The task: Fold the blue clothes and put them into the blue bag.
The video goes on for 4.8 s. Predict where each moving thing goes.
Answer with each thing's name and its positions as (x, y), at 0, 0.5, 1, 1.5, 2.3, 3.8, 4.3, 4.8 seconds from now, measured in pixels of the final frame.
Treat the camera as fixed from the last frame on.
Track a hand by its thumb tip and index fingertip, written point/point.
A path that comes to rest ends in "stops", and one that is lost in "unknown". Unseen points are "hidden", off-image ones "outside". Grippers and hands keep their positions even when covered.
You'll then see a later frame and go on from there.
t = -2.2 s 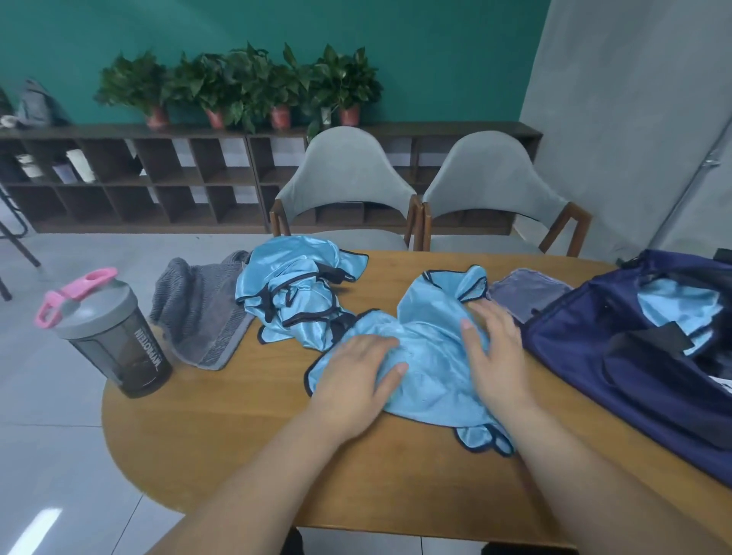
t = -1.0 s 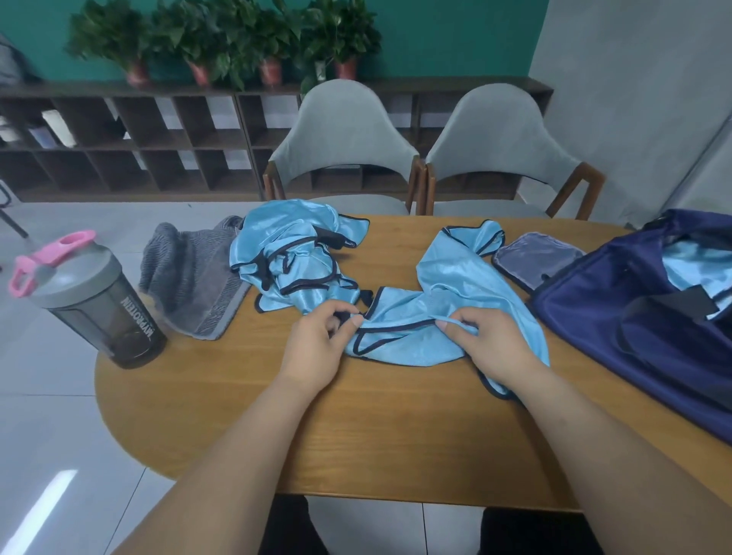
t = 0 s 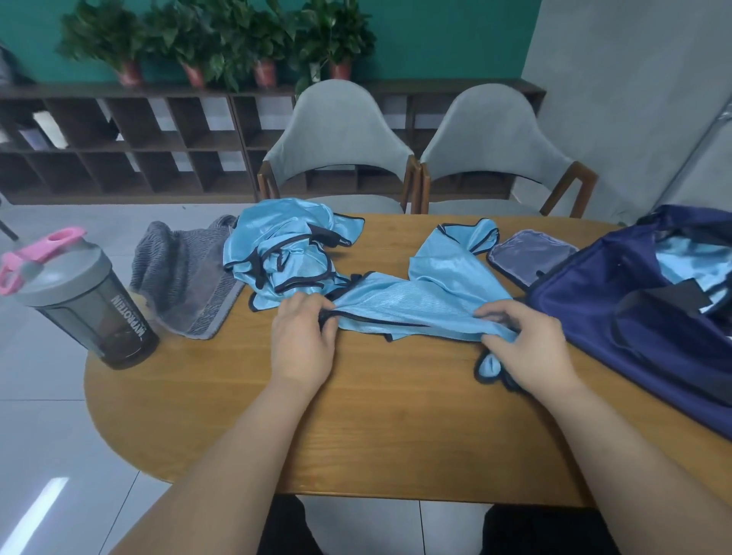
light blue sports vest with dark trim: (426, 300) (430, 305) (430, 313) (428, 313) (428, 313) (429, 203) (414, 272) (411, 288)
left hand: (333, 318)/(332, 310) (324, 301)/(325, 305) (326, 306)/(323, 289) (322, 299)/(316, 316) (319, 302)/(308, 303) (280, 122)/(277, 105) (293, 229)/(290, 214) (280, 257)/(283, 250)
right hand: (486, 339)/(477, 317) (535, 300)/(524, 301) (525, 302)/(523, 306) (530, 301)/(527, 303) (535, 317)/(534, 298) (608, 140)/(611, 121) (540, 225)/(542, 210) (531, 258)/(531, 252)

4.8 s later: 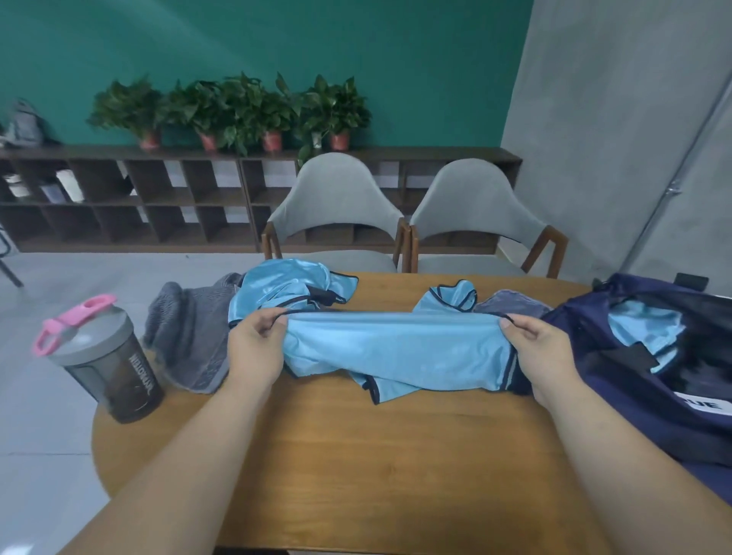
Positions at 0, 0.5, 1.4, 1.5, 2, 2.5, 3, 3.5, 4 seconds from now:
light blue sports vest with dark trim: (398, 347) (403, 366) (403, 369) (404, 369) (398, 341) (409, 274) (413, 224) (424, 181) (433, 182)
left hand: (281, 318)/(284, 312) (290, 359)/(294, 351) (295, 360)/(296, 352) (294, 361)/(295, 354) (284, 295)/(289, 288) (290, 177)/(294, 175) (262, 56)/(272, 58) outside outside
right hand: (503, 321)/(502, 315) (491, 361)/(485, 352) (488, 362)/(489, 351) (490, 362)/(489, 353) (500, 306)/(501, 298) (552, 190)/(553, 197) (598, 82)/(594, 82) outside outside

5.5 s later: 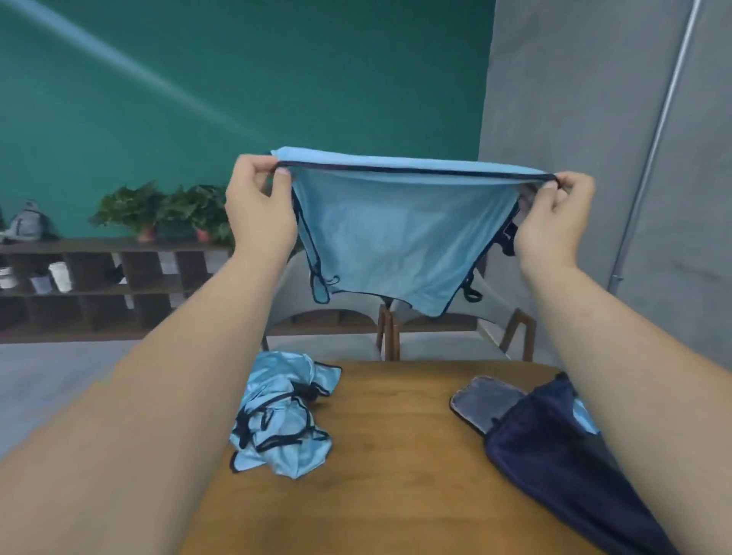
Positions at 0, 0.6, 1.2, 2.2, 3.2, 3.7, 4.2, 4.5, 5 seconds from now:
light blue sports vest with dark trim: (400, 229) (392, 425) (393, 431) (401, 494) (400, 513) (400, 528) outside (403, 553) outside
left hand: (279, 174)/(281, 169) (297, 475)/(297, 473) (281, 485)/(285, 480) (267, 479)/(254, 494) (307, 451)/(307, 465) (297, 507)/(292, 528) (280, 499)/(265, 530) (301, 487)/(289, 471) (287, 530)/(283, 507)
right hand: (556, 186)/(551, 182) (518, 477)/(517, 475) (518, 475)/(513, 467) (560, 460)/(554, 448) (498, 452)/(497, 447) (512, 500)/(514, 490) (519, 495)/(518, 483) (500, 481)/(503, 474) (523, 506)/(519, 495)

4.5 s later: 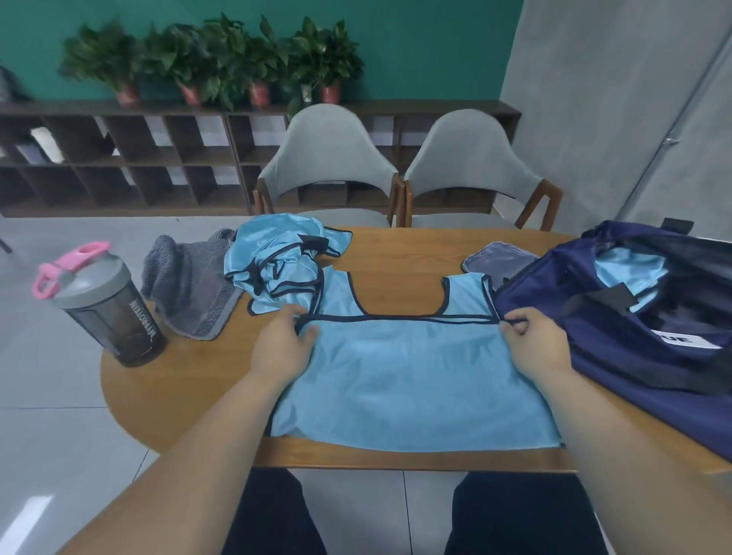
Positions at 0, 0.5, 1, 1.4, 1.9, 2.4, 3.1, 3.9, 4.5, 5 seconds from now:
light blue sports vest with dark trim: (408, 375) (412, 400) (412, 381) (414, 406) (411, 416) (406, 415) (406, 416) (417, 414) (400, 406) (392, 402)
left hand: (315, 323)/(303, 311) (303, 353)/(299, 336) (320, 318)/(307, 298) (313, 357)/(303, 318) (318, 338)/(311, 302) (310, 309)/(303, 308) (285, 286)/(283, 281) (328, 347)/(314, 335) (293, 348)/(288, 338) (289, 322)/(285, 312)
right hand: (504, 324)/(508, 320) (524, 342)/(522, 334) (503, 321)/(497, 307) (511, 349)/(509, 328) (513, 353)/(510, 335) (510, 350)/(511, 335) (511, 349)/(511, 333) (520, 335)/(516, 326) (491, 329)/(492, 322) (477, 318)/(479, 321)

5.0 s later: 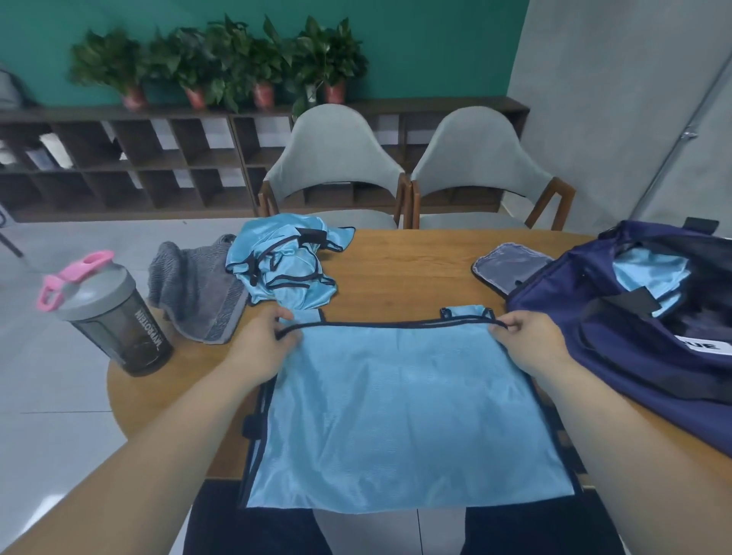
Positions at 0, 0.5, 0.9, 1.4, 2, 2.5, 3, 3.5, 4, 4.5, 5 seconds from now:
light blue sports vest with dark trim: (403, 412) (401, 391) (397, 391) (393, 387) (403, 375) (404, 400) (406, 396) (409, 395) (406, 397) (392, 388) (392, 389)
left hand: (296, 329)/(291, 319) (290, 306)/(282, 298) (274, 320)/(281, 303) (366, 371)/(355, 337) (346, 361)/(323, 327) (339, 377)/(306, 343) (312, 324)/(298, 304) (364, 354)/(342, 325) (369, 372)/(364, 342) (382, 379)/(373, 348) (550, 490)/(537, 434)
right hand: (490, 324)/(492, 327) (478, 303)/(493, 304) (500, 306)/(492, 300) (414, 360)/(430, 337) (446, 341)/(464, 315) (456, 363)/(475, 335) (371, 361)/(379, 327) (386, 353)/(390, 327) (416, 354)/(423, 330) (468, 337)/(468, 312) (490, 332)/(479, 303)

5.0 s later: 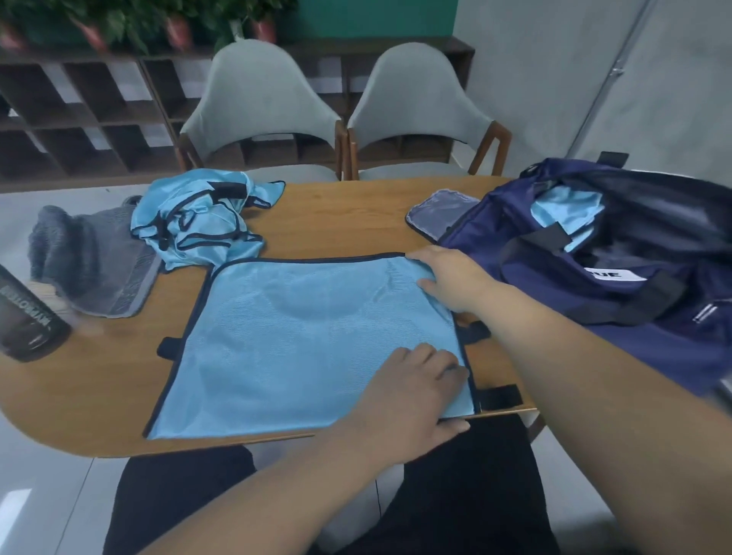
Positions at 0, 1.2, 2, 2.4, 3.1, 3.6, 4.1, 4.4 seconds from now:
light blue sports vest with dark trim: (320, 346) (321, 347) (259, 354) (241, 362) (325, 339) stops
left hand: (466, 422)/(458, 373) (454, 365)/(459, 347) (166, 412)/(145, 421) (133, 417)/(112, 421) (237, 306)/(228, 289) (248, 298)/(248, 277) (275, 306)/(280, 298) (281, 309)/(281, 293)
right hand: (420, 280)/(410, 252) (433, 253)/(430, 235) (248, 254)/(251, 236) (247, 279)/(235, 275) (355, 294)/(362, 285) (386, 285)/(397, 291) (367, 287)/(371, 279) (304, 284)/(314, 272)

